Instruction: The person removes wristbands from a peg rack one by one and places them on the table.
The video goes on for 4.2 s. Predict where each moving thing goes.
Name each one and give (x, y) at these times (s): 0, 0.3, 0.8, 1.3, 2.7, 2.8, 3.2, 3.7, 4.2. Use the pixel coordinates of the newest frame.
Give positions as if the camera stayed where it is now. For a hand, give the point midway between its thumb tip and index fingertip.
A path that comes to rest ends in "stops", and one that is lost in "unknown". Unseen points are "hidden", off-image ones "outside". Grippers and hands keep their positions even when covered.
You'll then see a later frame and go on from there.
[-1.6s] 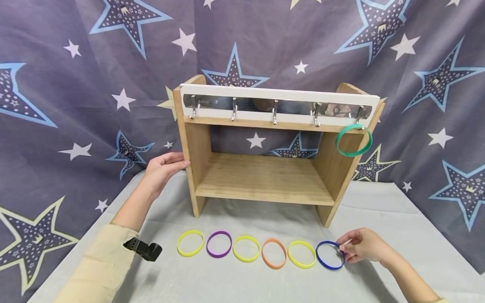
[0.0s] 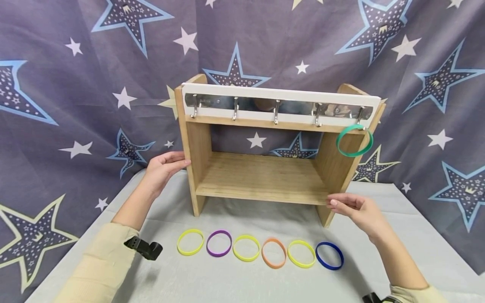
green wristband: (355, 141) (355, 141) (355, 141) (355, 142) (358, 142) (358, 144) (357, 151) (353, 162) (348, 170)
right hand: (324, 201) (334, 185) (352, 160) (356, 151) (363, 145) (363, 147) (363, 154) (360, 162) (356, 171)

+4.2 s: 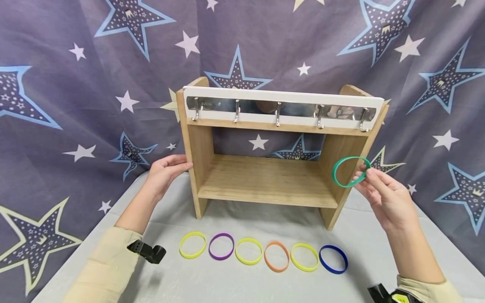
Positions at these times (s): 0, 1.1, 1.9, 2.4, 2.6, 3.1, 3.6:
green wristband: (352, 172) (353, 188) (348, 209) (352, 220) (353, 226) (359, 239) hidden
right hand: (359, 173) (360, 187) (353, 204) (356, 211) (356, 216) (359, 227) unknown

